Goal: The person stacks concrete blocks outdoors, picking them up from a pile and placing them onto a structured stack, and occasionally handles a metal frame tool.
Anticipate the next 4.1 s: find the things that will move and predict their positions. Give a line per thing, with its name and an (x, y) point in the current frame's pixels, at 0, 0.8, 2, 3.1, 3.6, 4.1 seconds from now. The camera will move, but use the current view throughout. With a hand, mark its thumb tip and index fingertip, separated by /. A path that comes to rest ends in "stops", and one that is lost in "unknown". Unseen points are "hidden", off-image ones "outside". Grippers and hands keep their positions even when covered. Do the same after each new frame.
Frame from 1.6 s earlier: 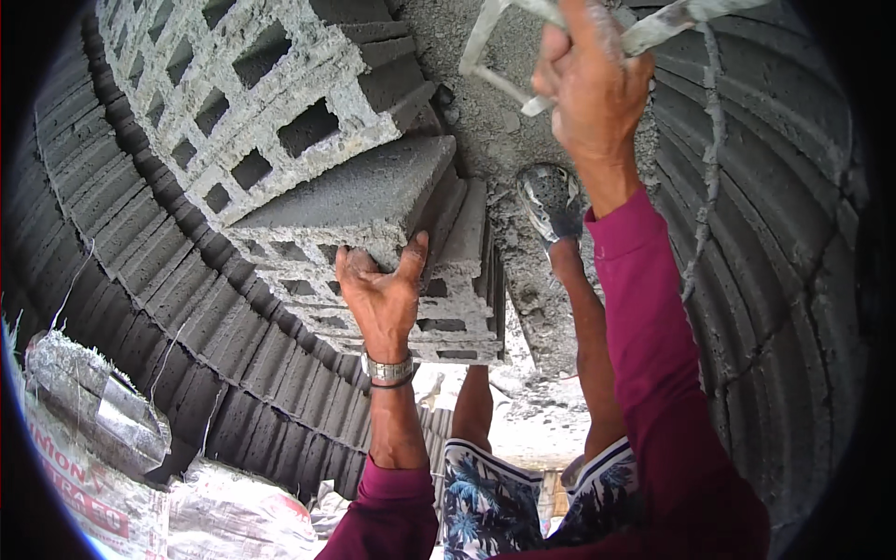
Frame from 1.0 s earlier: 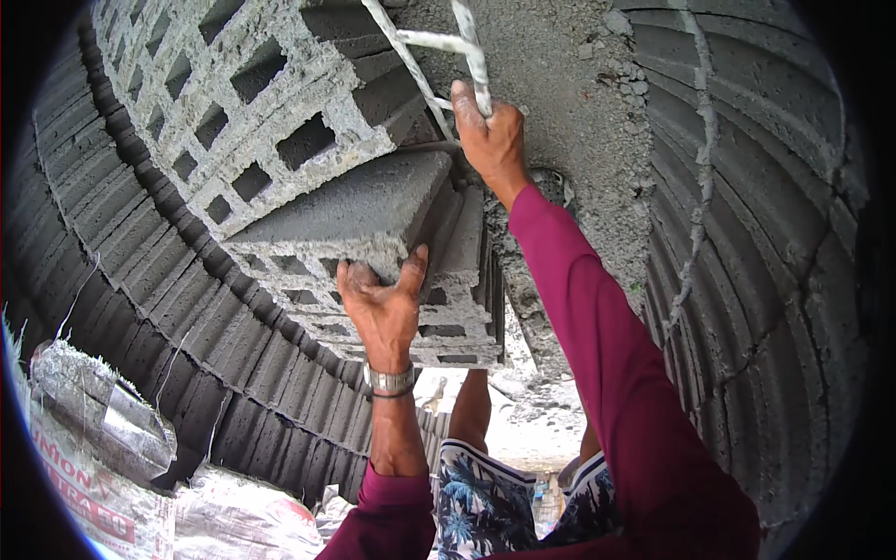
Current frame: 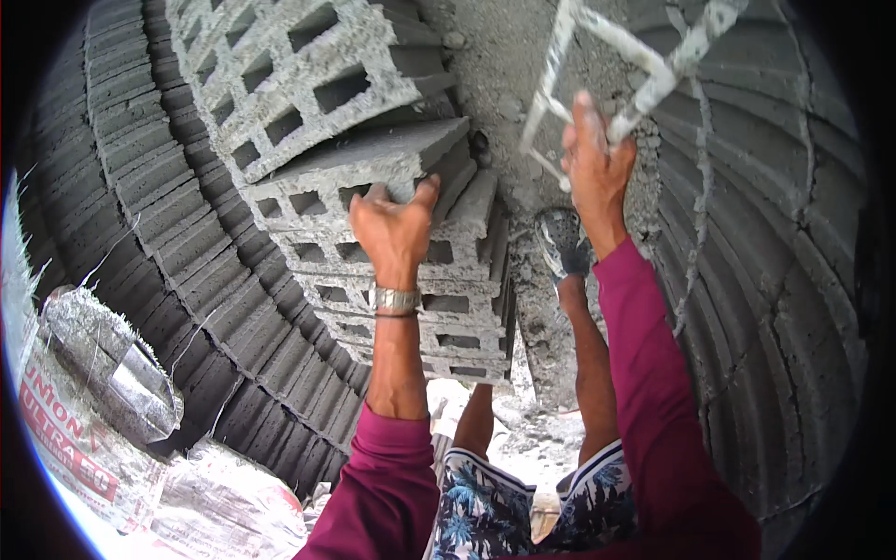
white metal frame: (616, 63) (533, 59) hidden (298, 105) stops
hollow concrete block: (441, 368) (441, 368) (437, 344) outside outside outside
hollow concrete block: (357, 179) (355, 186) (330, 242) stops
left hand: (432, 177)/(402, 208) (422, 194)/(385, 228) (381, 339)/(359, 324) (375, 556)/(376, 550) outside outside
right hand: (576, 99)/(567, 131) (525, 54)/(517, 98) (507, 351)/(537, 344) outside/(555, 559) outside outside

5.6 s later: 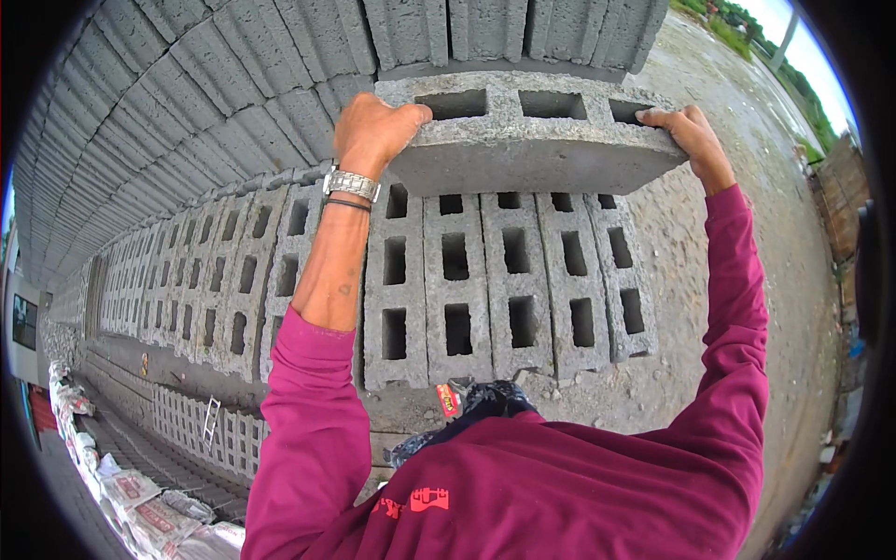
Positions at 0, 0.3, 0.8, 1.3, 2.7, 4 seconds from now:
hollow concrete block: (539, 133) (519, 126) (529, 134) (538, 134) (533, 136) (532, 125)
left hand: (421, 117)/(391, 132) (414, 92)/(392, 119) (350, 127)/(377, 119) (365, 122)/(386, 118) (371, 114)/(398, 107) (363, 118)/(369, 109)
right hand: (645, 113)/(656, 132) (628, 92)/(642, 107) (683, 131)/(659, 121) stops

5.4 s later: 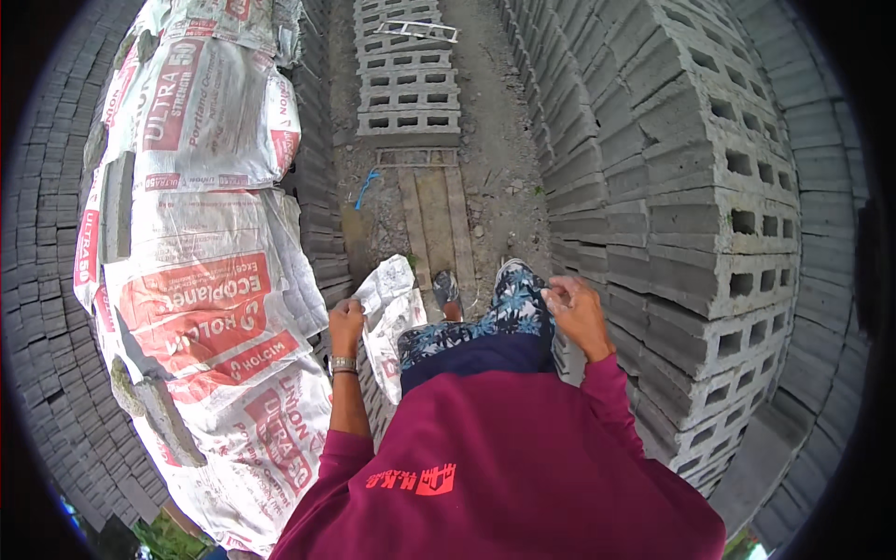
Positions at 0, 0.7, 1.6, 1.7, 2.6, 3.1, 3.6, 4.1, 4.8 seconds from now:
hollow concrete block: (407, 123) (407, 123) (412, 154) (417, 170) (463, 187) (643, 335) (724, 526) (732, 517) (737, 500)
left hand: (354, 298)/(360, 301) (378, 197)/(375, 206) (365, 159)/(355, 166) (360, 172)/(349, 178) (335, 199)/(298, 195) (418, 214)/(425, 193) (755, 457)/(751, 450) (766, 462)/(768, 443) (778, 444)/(780, 430)
right hand: (548, 293)/(555, 280) (504, 173)/(511, 177) (464, 168)/(473, 172) (469, 191)/(477, 192) (578, 222)/(597, 240) (697, 429)/(697, 438) (702, 551)/outside (710, 541)/(692, 555) (698, 553)/(711, 533)

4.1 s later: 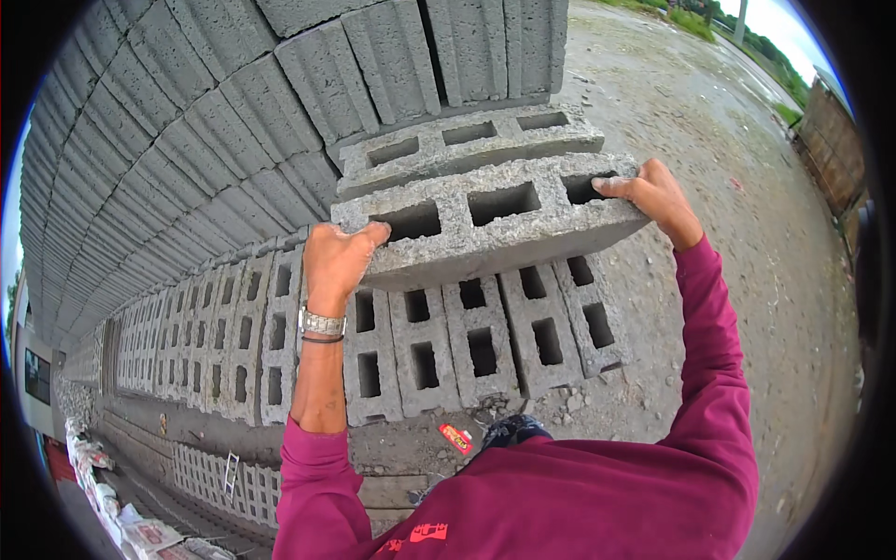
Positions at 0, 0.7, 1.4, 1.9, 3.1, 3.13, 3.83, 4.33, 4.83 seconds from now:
hollow concrete block: (497, 217) (495, 210) (492, 214) (489, 182) stops
hollow concrete block: (281, 500) (281, 500) (281, 500) (281, 500) (281, 500) (281, 500) (289, 499) (286, 523) (267, 537)
left hand: (380, 228)/(350, 255) (334, 245)/(353, 216) (287, 262)/(317, 242) (321, 557)/(330, 556) (285, 529)/(292, 535) (284, 528)/(291, 535) (293, 528)/(299, 535) outside outside
right hand: (602, 183)/(642, 202) (652, 164)/(616, 156) (671, 171)/(647, 161) (246, 433)/(242, 412) (280, 475)/(286, 460) (280, 475)/(286, 459) (291, 472)/(292, 467) (280, 487)/(287, 475) (274, 510)/(288, 501)

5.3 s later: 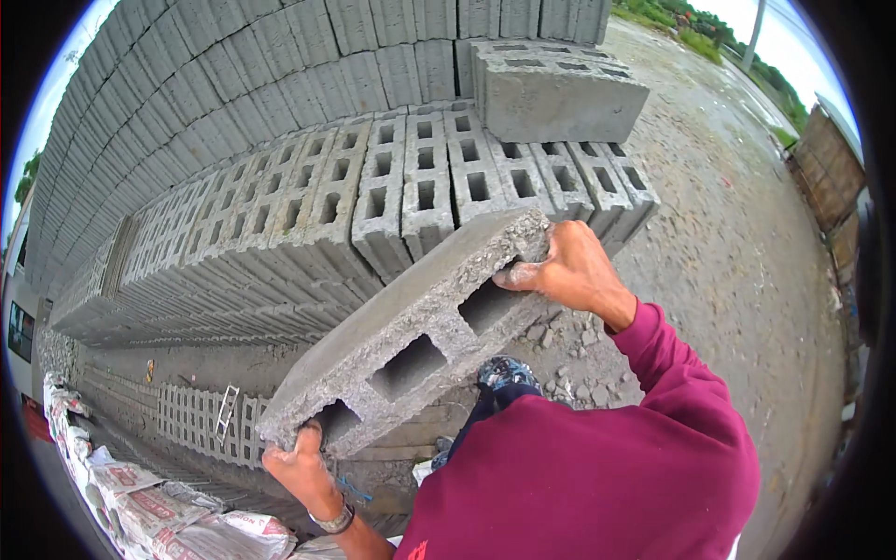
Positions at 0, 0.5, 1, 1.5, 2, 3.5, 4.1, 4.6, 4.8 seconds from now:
hollow concrete block: (406, 343) (593, 141) (588, 115) (584, 128) (582, 123) hidden hidden hidden hidden
left hand: (310, 423)/(302, 417) (502, 148)/(482, 166) (504, 81)/(491, 109) (478, 129)/(486, 137) (477, 129)/(489, 134) (353, 499)/(362, 498) (277, 465)/(278, 477) (278, 466)/(282, 477) (289, 470)/(293, 479)
right hand: (508, 276)/(547, 269) (666, 135)/(679, 151) (653, 101)/(660, 122) (684, 137)/(665, 128) (684, 135)/(662, 126) (295, 362)/(300, 353) (280, 404)/(284, 390) stops

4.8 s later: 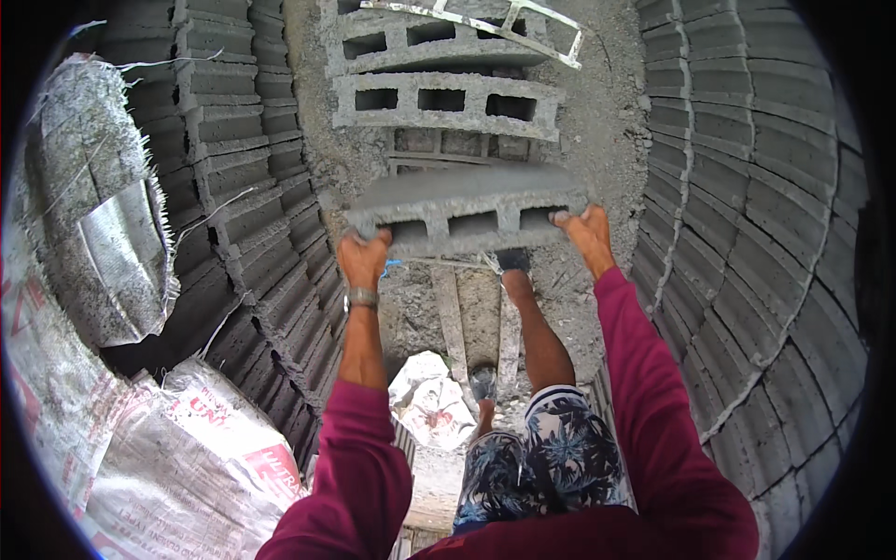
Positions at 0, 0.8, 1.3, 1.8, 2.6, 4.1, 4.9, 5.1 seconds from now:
hollow concrete block: (469, 213) outside outside outside outside outside stops
left hand: (384, 236)/(366, 240) outside outside outside outside outside/(519, 557) (372, 473)/(378, 472) (373, 461)/(375, 464)
right hand: (555, 217)/(573, 224) outside outside outside outside (542, 544)/(539, 545) (616, 477)/(611, 467) (641, 480)/(638, 465)

